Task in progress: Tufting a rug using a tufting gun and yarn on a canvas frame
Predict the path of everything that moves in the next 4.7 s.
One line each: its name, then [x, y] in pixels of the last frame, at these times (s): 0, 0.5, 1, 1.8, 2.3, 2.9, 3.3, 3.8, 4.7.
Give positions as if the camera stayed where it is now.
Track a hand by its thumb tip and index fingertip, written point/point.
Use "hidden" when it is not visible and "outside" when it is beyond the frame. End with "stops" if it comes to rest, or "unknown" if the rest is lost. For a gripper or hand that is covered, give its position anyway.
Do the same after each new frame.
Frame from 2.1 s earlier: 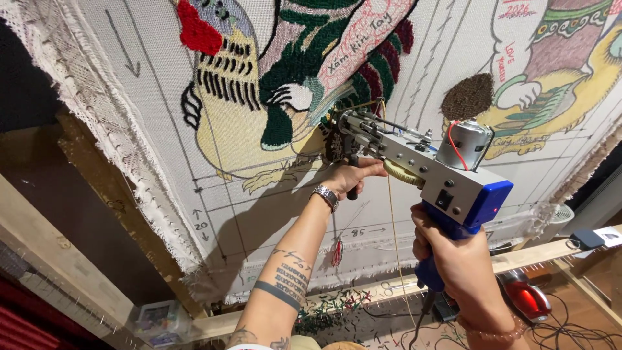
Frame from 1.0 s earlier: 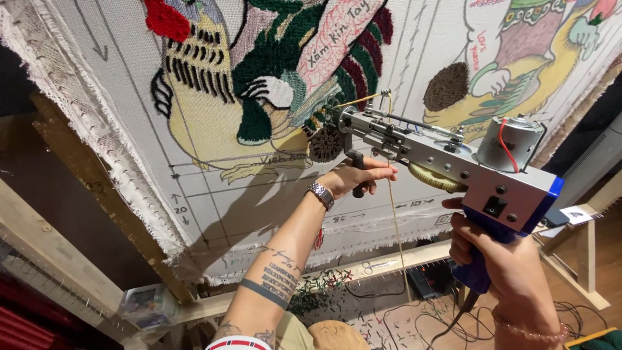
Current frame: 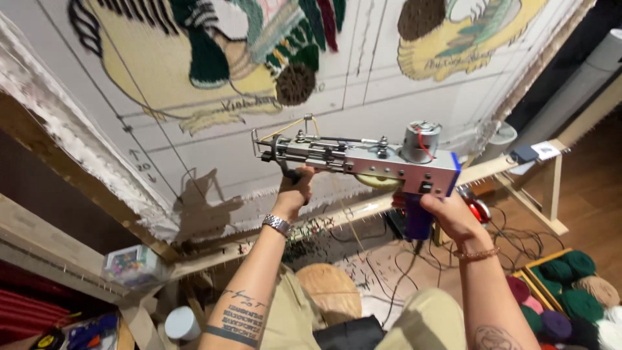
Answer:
silver and blue tufting gun: [384, 165] [362, 249] [363, 287] [356, 289] stops
left hand: [313, 169]/[313, 170] [312, 259]/[306, 259] [321, 305]/[314, 300] [273, 292]/[278, 289] [308, 198]/[310, 196] [319, 192]/[322, 191] [322, 189]/[324, 190] [326, 190]/[328, 192] [331, 193]/[334, 194]
right hand: [414, 196]/[412, 168] [406, 287]/[396, 257] [408, 322]/[401, 291] [406, 295]/[394, 281] [368, 212]/[366, 211] [353, 207]/[351, 205] [353, 207]/[352, 207] [356, 207]/[354, 204] [377, 204]/[377, 203]

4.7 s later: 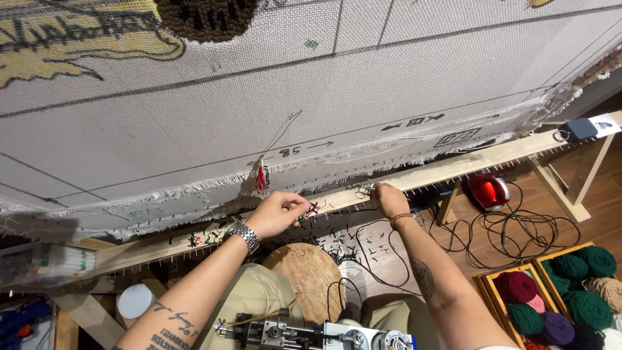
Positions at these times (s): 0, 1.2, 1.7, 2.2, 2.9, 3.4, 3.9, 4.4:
small steel scissors: [375, 190] [349, 192] [364, 159] [386, 5] outside outside outside outside
left hand: [304, 206]/[310, 206] [304, 207]/[307, 202] [303, 228]/[314, 237] [164, 89]/[218, 85] unknown
right hand: [377, 196]/[377, 194] [352, 200]/[350, 204] [333, 191]/[319, 184] [276, 16]/[249, 20] unknown

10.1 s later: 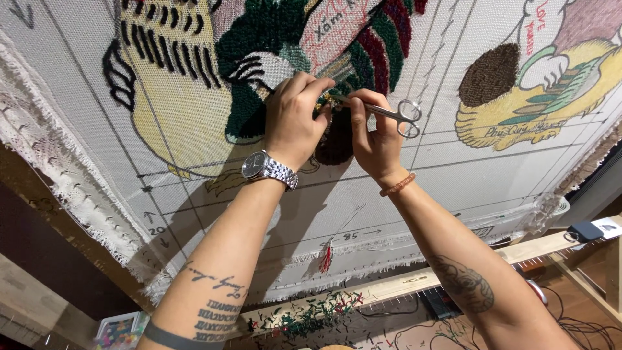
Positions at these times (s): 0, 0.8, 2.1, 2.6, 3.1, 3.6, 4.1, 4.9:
small steel scissors: [382, 111] [378, 111] [401, 108] [348, 86] [369, 87] [347, 87] [391, 113] [407, 262]
left hand: [327, 104]/[333, 84] [326, 107]/[332, 84] [326, 109]/[332, 84] [329, 112]/[333, 86] [327, 111]/[333, 84] [326, 113]/[332, 86] [333, 107]/[336, 87] [370, 213]/[361, 214]
right hand: [357, 100]/[351, 95] [349, 98]/[345, 95] [356, 104]/[353, 100] [342, 95]/[342, 91] [350, 95]/[344, 100] [342, 94]/[341, 93] [371, 112]/[357, 127] [421, 265]/[421, 264]

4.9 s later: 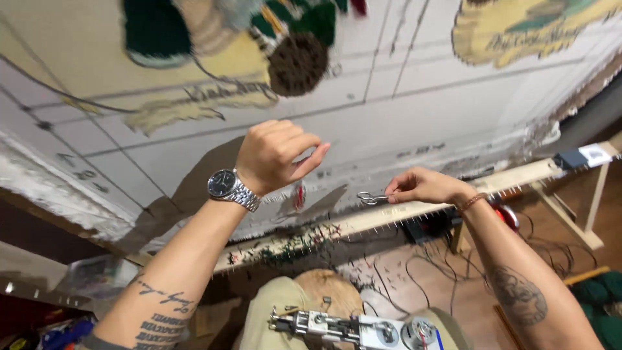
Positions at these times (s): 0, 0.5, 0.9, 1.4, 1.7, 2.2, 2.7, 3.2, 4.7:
silver and blue tufting gun: [362, 332] [362, 332] [362, 332] [362, 332] [362, 332] [381, 323] [376, 323] [372, 321] [361, 272]
small steel scissors: [379, 198] [375, 223] [363, 221] stops
left hand: [324, 147]/[313, 149] [353, 193]/[342, 197] [345, 196]/[336, 200] [323, 234]/[333, 249] [309, 265]/[338, 276] outside/[326, 315] outside/[315, 338] outside/[311, 338] [259, 317]/[270, 314]
right hand: [389, 203]/[390, 201] [381, 225]/[379, 221] [369, 222]/[370, 217] [429, 243]/[424, 238] [470, 306]/[444, 306] outside/[470, 349] outside outside outside

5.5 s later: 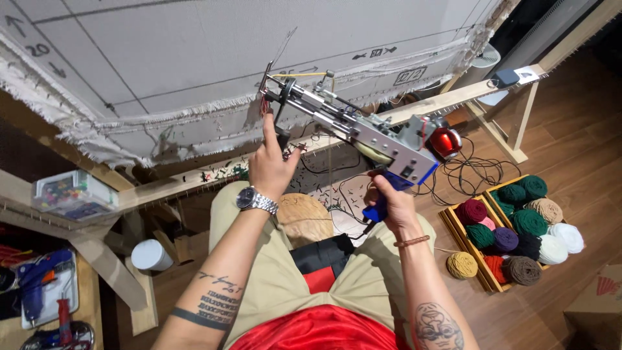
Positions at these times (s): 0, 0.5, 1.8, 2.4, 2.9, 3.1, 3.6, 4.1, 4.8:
silver and blue tufting gun: [369, 138] [377, 110] outside outside outside outside outside outside outside
left hand: [299, 151]/[271, 116] [324, 114]/[313, 103] outside outside outside outside outside outside outside
right hand: [375, 177]/[371, 178] [384, 149]/[380, 146] outside outside outside outside outside outside outside

